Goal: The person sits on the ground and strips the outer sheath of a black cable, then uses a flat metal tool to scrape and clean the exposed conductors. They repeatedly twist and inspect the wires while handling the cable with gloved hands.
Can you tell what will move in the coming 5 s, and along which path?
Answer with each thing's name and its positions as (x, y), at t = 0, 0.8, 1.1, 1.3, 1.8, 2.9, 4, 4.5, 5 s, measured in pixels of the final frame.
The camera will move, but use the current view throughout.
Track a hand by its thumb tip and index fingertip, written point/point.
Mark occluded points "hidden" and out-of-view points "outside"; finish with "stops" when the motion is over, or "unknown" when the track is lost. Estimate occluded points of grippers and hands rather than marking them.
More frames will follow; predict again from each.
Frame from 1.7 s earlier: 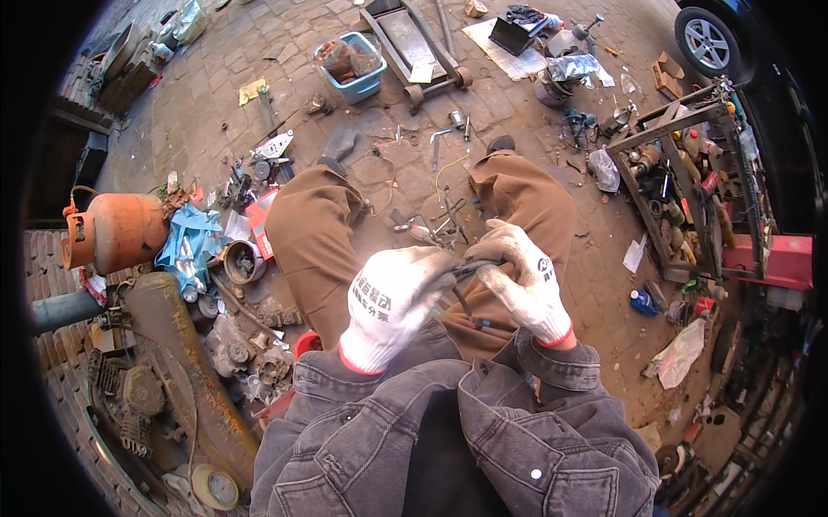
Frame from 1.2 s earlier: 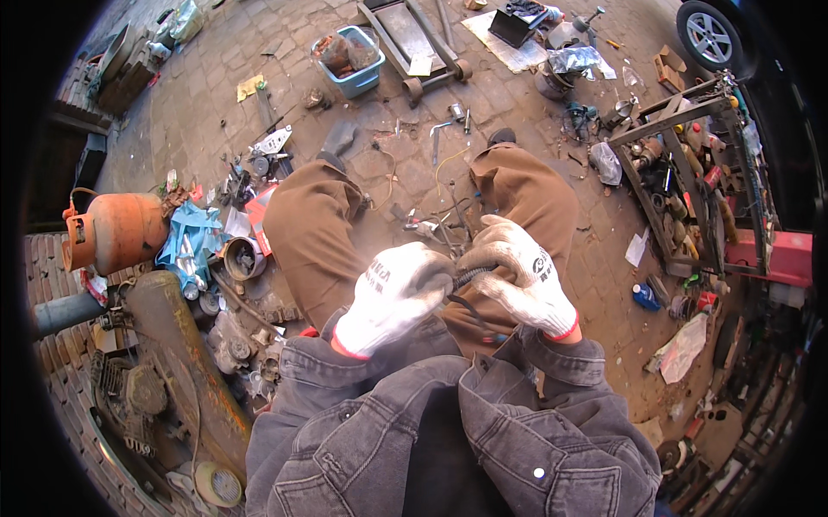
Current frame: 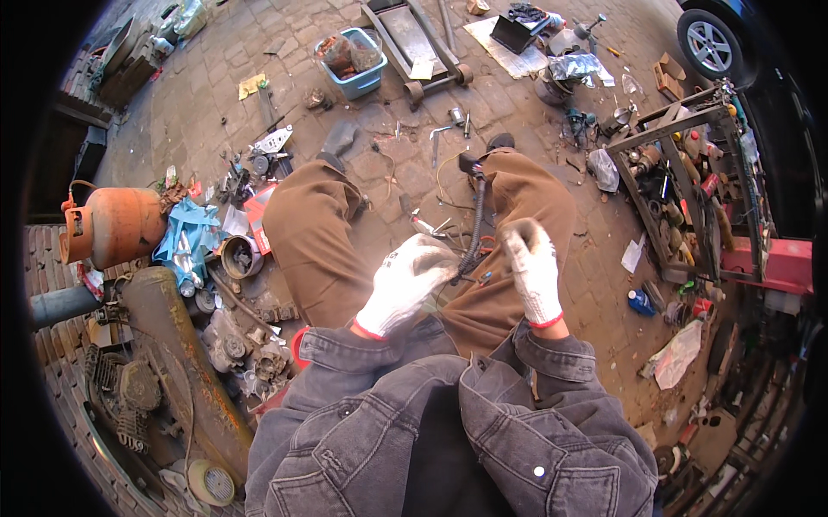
black sheathed cable harness: (471, 252) (452, 230) (458, 214) (502, 249) (470, 234) (480, 225) (497, 264) (478, 231) (479, 234)
left hand: (450, 273)/(450, 265) (453, 261)/(456, 258) (446, 247)/(452, 243) (417, 228)/(424, 222) (432, 237)/(429, 225) (431, 246)/(437, 229) (475, 289)/(479, 251) (444, 261)/(443, 243) (441, 260)/(455, 279)
right hand: (500, 234)/(501, 231) (446, 240)/(433, 231) (463, 215)/(451, 206) (489, 216)/(482, 208) (445, 251)/(448, 233) (449, 244)/(448, 230) (557, 200)/(516, 198) (486, 210)/(473, 204) (504, 192)/(483, 197)

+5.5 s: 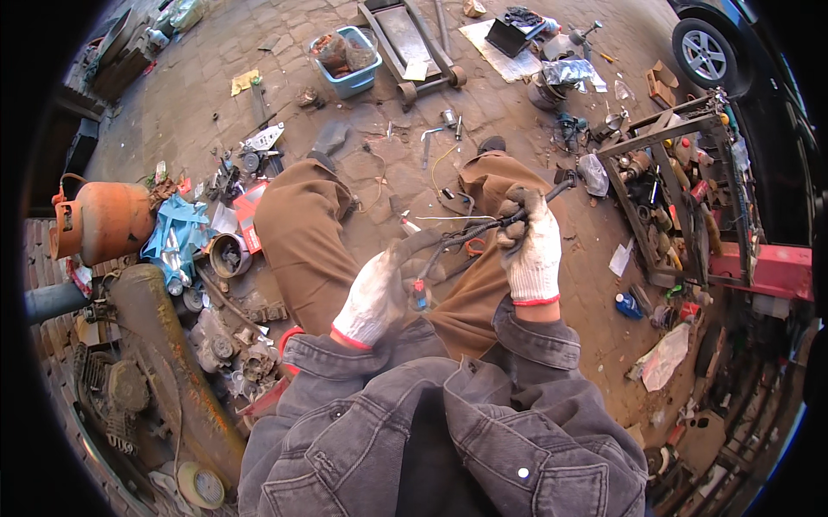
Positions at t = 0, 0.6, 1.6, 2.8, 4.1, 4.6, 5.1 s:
black sheathed cable harness: (481, 229) (483, 230) (470, 258) (435, 281) (426, 270) (388, 241) (322, 172)
left hand: (392, 246)/(430, 240) (441, 280)/(445, 258) (440, 287)/(454, 268) (407, 259)/(441, 264) (420, 275)/(429, 253) (378, 234)/(383, 225) (261, 137)/(277, 120)
right hand: (536, 190)/(513, 193) (539, 193)/(520, 192) (497, 265)/(497, 248) (457, 285)/(450, 280) (441, 295)/(433, 283) (406, 262)/(396, 256) (408, 198)/(394, 197)

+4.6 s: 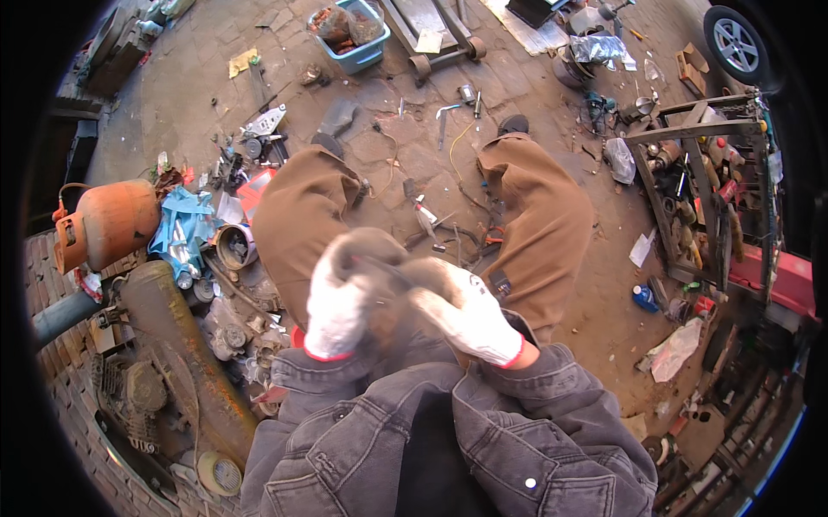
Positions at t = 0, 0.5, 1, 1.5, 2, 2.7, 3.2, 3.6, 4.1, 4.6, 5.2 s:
black sheathed cable harness: (392, 273) (317, 184) (326, 181) (343, 199) (341, 148) (429, 309) (420, 344) (413, 346) (409, 347) (407, 345) (392, 331)
flat dark metal blade tool: (441, 131) (441, 131) (441, 131) (443, 122) (463, 119) (466, 304) (449, 373) (464, 370) (422, 399) (409, 390) (412, 377)
left hand: (378, 275)/(387, 255) (243, 149)/(260, 126) (268, 152)/(275, 145) (273, 183)/(281, 183) (332, 122)/(349, 124) (407, 301)/(442, 266) (391, 345)/(430, 289) (385, 351)/(409, 285) (407, 382)/(401, 303) (417, 393)/(385, 298) (380, 354)/(394, 299)
right hand: (412, 295)/(403, 280) (417, 210)/(402, 204) (461, 169)/(462, 172) (440, 143)/(457, 142) (457, 131)/(464, 119) (474, 308)/(480, 263) (484, 360)/(468, 324) (471, 360)/(465, 320) (448, 380)/(441, 318) (445, 371)/(429, 319) (450, 366)/(433, 313)

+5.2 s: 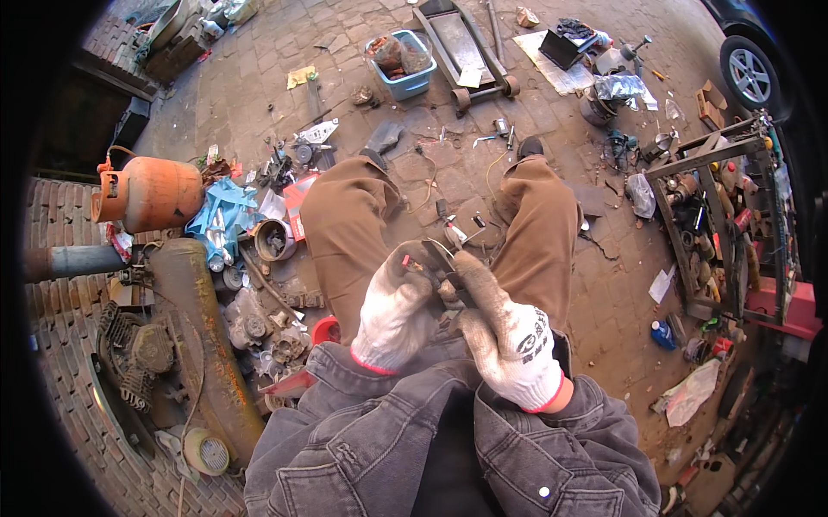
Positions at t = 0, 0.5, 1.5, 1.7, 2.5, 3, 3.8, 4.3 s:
black sheathed cable harness: (424, 271) (419, 268) (414, 258) (414, 255) (415, 260) (410, 256) (412, 269) (414, 262)
flat dark metal blade tool: (444, 266) (428, 265) (424, 263) (423, 263) (420, 273) (427, 269) (420, 279) (424, 274)
left hand: (412, 284)/(429, 249) (408, 280)/(427, 244) (401, 271)/(410, 239) (400, 266)/(412, 238) (390, 262)/(400, 242) (386, 257)/(400, 226) (396, 268)/(407, 240) (400, 270)/(408, 238)
right hand: (471, 319)/(461, 262) (462, 320)/(447, 270) (453, 313)/(441, 257) (451, 318)/(439, 266) (455, 331)/(441, 282) (459, 320)/(453, 281) (449, 317)/(439, 281) (447, 314)/(437, 271)

